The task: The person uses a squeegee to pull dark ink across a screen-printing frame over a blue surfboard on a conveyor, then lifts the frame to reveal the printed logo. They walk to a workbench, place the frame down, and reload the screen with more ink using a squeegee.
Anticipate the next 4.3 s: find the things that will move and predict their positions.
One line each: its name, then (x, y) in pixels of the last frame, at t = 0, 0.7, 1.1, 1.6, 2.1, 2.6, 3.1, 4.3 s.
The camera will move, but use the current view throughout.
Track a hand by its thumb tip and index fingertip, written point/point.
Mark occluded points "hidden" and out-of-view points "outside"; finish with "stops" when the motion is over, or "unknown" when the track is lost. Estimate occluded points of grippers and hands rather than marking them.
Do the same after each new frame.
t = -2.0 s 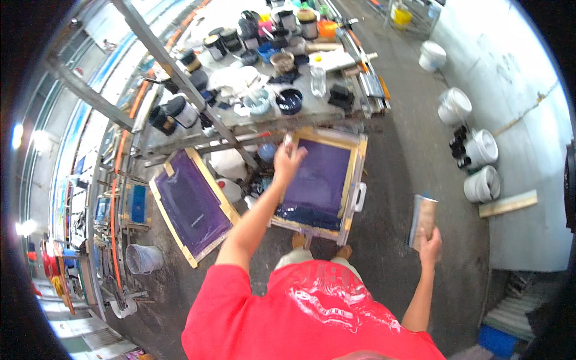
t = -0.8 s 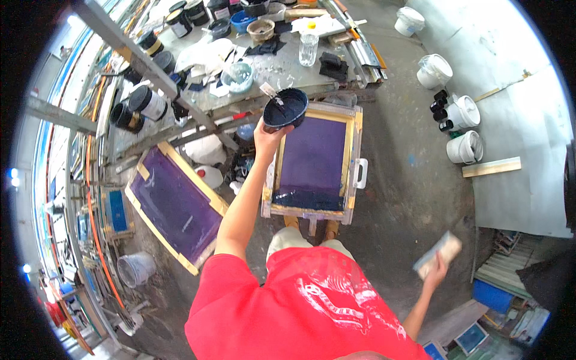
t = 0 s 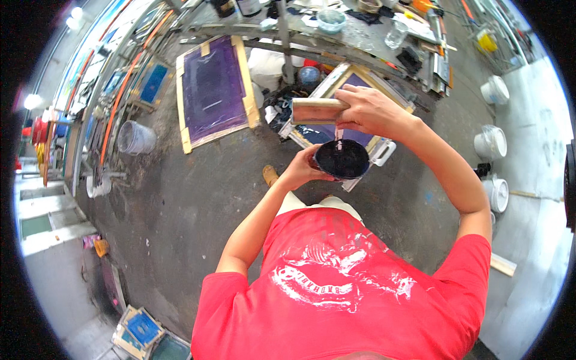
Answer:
wooden-handled squeegee: (320, 111) (338, 112) (330, 122) (321, 120) (340, 135) (341, 130) (334, 138) (399, 102)
dark ink bowl with spatula: (342, 159) (245, 127) (230, 126) (238, 139) (265, 136) (274, 140) (280, 148) (343, 87)
left hand: (333, 178)/(333, 149) (250, 148)/(244, 126) (241, 149)/(230, 127) (252, 161)/(237, 140) (271, 158)/(264, 134) (279, 160)/(270, 138) (284, 169)/(274, 149) (352, 106)/(342, 73)
right hand: (343, 132)/(344, 123) (353, 115)/(347, 105) (342, 124)/(332, 116) (331, 123)/(320, 118) (351, 137)/(341, 133) (344, 131)/(346, 121) (336, 135)/(336, 131) (396, 124)/(424, 114)

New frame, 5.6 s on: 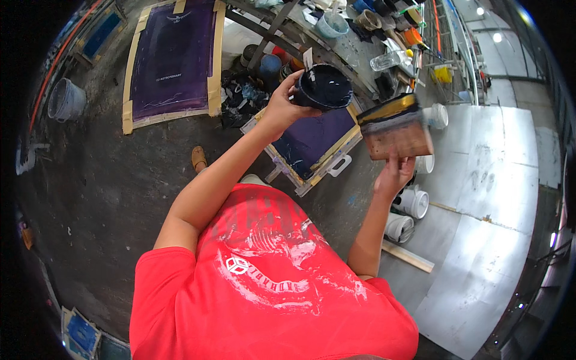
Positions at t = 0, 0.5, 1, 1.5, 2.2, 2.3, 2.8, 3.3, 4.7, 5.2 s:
wooden-handled squeegee: (395, 129) (393, 130) (381, 130) (370, 138) (383, 143) (380, 145) (378, 140) (344, 148) (290, 132) (268, 165)
dark ink bowl with spatula: (323, 88) (329, 98) (335, 94) (349, 72) (339, 94) (347, 94) (353, 114) (307, 90) (278, 71) (261, 69)
left hand: (321, 116)/(310, 74) (327, 122)/(320, 83) (330, 115)/(329, 75) (344, 96)/(341, 51) (340, 116)/(335, 81) (347, 115)/(341, 80) (346, 138)/(349, 98) (299, 118)/(293, 76) (269, 98)/(264, 62) (254, 97)/(246, 62)
right hand: (392, 149)/(406, 141) (394, 152)/(409, 142) (382, 152)/(395, 141) (369, 154)/(379, 142) (383, 154)/(371, 147) (382, 153)/(371, 147) (386, 146)/(377, 142) (342, 147)/(350, 148) (285, 148)/(293, 142) (272, 180)/(276, 161)

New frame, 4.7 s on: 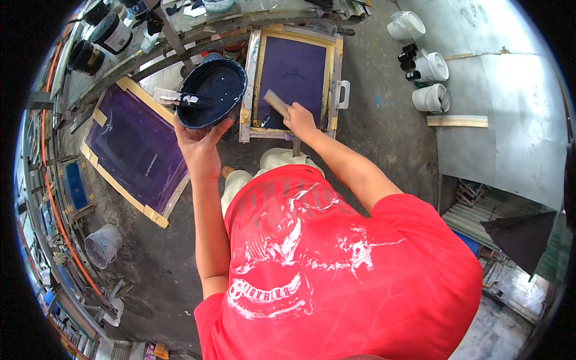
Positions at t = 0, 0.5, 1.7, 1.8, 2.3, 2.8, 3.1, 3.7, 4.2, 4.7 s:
wooden-handled squeegee: (278, 104) (285, 147) (284, 107) (294, 109) (292, 106) (286, 111) (294, 103) (370, 57) (377, 37) (370, 38)
dark ink bowl with spatula: (212, 94) (199, 106) (217, 116) (222, 115) (238, 132) (252, 154) (257, 140) (302, 79) (296, 49) (271, 48)
left hand: (228, 121)/(194, 99) (218, 132)/(183, 114) (235, 140)/(199, 118) (237, 139)/(203, 116) (245, 152)/(222, 134) (259, 171)/(237, 155) (265, 156)/(241, 139) (312, 99)/(287, 69) (319, 65)/(284, 31) (295, 68)/(246, 33)
right hand: (286, 120)/(288, 109) (299, 154)/(288, 138) (293, 110)/(280, 111) (303, 110)/(291, 111) (304, 108)/(300, 99) (289, 109)/(282, 103) (297, 94)/(290, 91) (379, 85)/(401, 62) (380, 67)/(395, 52) (371, 56)/(376, 40)

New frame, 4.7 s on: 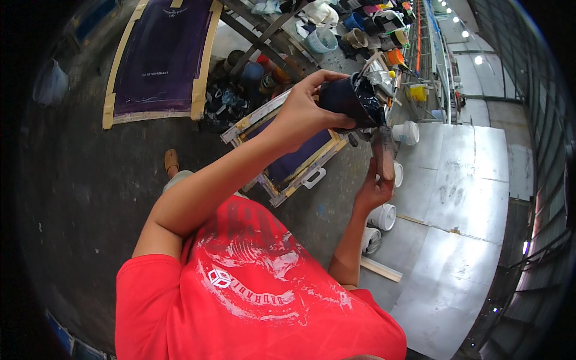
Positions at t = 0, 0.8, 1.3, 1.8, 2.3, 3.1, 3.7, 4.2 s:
wooden-handled squeegee: (383, 151) (395, 147) (388, 146) (370, 144) (361, 148) (381, 161) (380, 153) (313, 130)
dark ink bowl with spatula: (352, 102) (318, 109) (324, 105) (334, 99) (362, 81) (358, 112) (365, 114) (299, 80)
left hand: (353, 124)/(349, 81) (313, 136)/(307, 91) (320, 130)/(318, 87) (331, 125)/(329, 82) (356, 109)/(352, 61) (353, 127)/(352, 96) (350, 140)/(354, 89) (284, 116)/(279, 67)
right hand: (374, 162)/(386, 155) (391, 167)/(407, 158) (384, 166)/(402, 156) (364, 163)/(380, 153) (358, 165)/(372, 155) (371, 159)/(389, 162) (377, 158)/(390, 157) (318, 142)/(324, 131)

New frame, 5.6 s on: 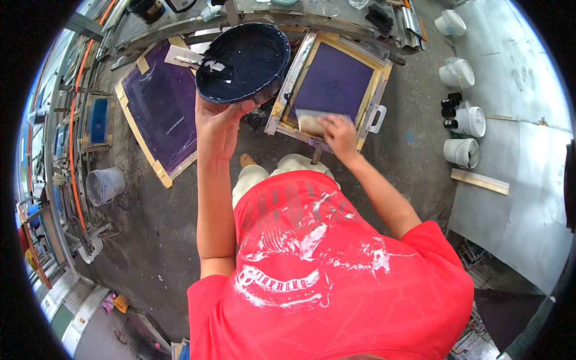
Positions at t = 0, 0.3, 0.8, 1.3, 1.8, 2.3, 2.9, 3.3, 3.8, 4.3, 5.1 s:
wooden-handled squeegee: (320, 122) (305, 91) (319, 106) (322, 137) (325, 122) (309, 95) (315, 110) (316, 95) (305, 115) (341, 132) (322, 127)
dark ink bowl with spatula: (243, 66) (239, 73) (236, 74) (252, 71) (237, 60) (225, 75) (223, 74) (231, 77) (255, 84) (278, 91) (263, 128)
left hand: (250, 105)/(221, 68) (247, 113)/(217, 77) (245, 113)/(214, 79) (261, 109)/(234, 68) (242, 101)/(221, 64) (232, 115)/(205, 80) (231, 114)/(204, 82) (241, 118)/(212, 81) (262, 124)/(235, 83) (277, 123)/(260, 88) (265, 152)/(249, 125)
right hand: (327, 132)/(320, 119) (313, 97)/(304, 88) (329, 112)/(320, 104) (324, 151)/(322, 137) (331, 135)/(326, 123) (316, 103)/(306, 93) (323, 115)/(310, 108) (324, 103)/(315, 92) (315, 118)/(302, 115) (346, 138)/(336, 132) (329, 133)/(329, 125)

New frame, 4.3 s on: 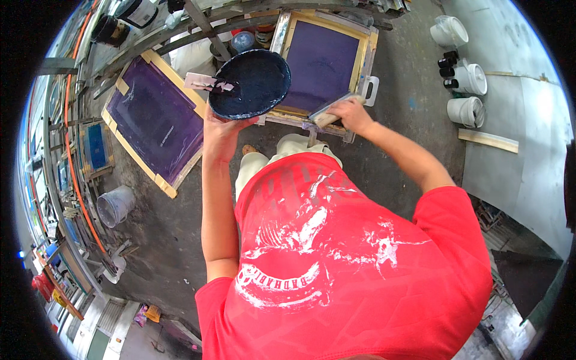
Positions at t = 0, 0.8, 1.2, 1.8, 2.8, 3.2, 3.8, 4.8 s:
wooden-handled squeegee: (334, 111) (313, 109) (322, 104) (431, 19) (443, 6) (442, 10) (461, 14) (425, 25)
dark ink bowl with spatula: (250, 85) (246, 125) (254, 128) (336, 36) outside outside (315, 14) outside
left hand: (255, 118)/(232, 86) (253, 148)/(232, 124) (260, 151)/(240, 127) (342, 63)/(320, 22) (363, 4)/outside (348, 7)/outside (332, 46)/(287, 5) (351, 30)/outside
right hand: (340, 116)/(329, 111) (321, 114)/(320, 106) (320, 99)/(316, 97) (432, 51)/(447, 26) (450, 32)/(456, 13) (456, 35)/(460, 15) (475, 38)/(484, 20) (439, 48)/(445, 29)

